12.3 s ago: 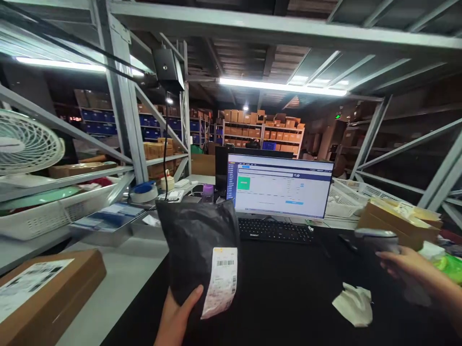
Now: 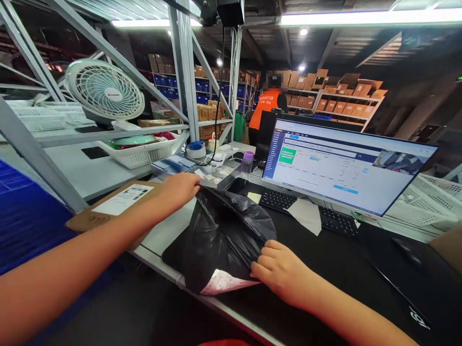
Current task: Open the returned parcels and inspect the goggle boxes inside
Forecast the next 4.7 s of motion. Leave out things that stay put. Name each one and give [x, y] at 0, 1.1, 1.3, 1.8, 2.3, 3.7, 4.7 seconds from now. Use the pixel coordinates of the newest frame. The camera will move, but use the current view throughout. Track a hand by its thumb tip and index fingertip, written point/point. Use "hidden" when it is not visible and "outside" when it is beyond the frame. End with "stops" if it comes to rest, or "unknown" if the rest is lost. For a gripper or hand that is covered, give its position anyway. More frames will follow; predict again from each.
black plastic mailer bag: [227, 240] [235, 245] [240, 245] [226, 241] [255, 247] [267, 261] [258, 266]
pink plastic and bubble-wrapped bundle: hidden hidden hidden [237, 234] [249, 270] [259, 223] [263, 234]
left hand: [198, 186]/[198, 192] [214, 210]/[215, 211] [225, 228]/[225, 231] [189, 210]/[192, 207] [235, 266]/[238, 271] [218, 255]/[220, 245] [222, 293]/[230, 230]
right hand: [251, 272]/[257, 275] [259, 302]/[274, 307] [247, 268]/[232, 253] [271, 268]/[282, 276] [254, 286]/[262, 281] [268, 232]/[267, 193] [289, 260]/[272, 203]

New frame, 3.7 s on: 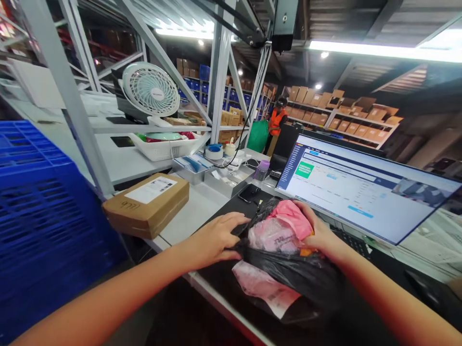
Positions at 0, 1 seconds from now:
black plastic mailer bag: [289, 269] [279, 272]
pink plastic and bubble-wrapped bundle: [282, 231] [286, 242]
left hand: [238, 256]/[239, 247] [256, 290]/[262, 232]
right hand: [293, 241]/[289, 203] [314, 272]/[294, 213]

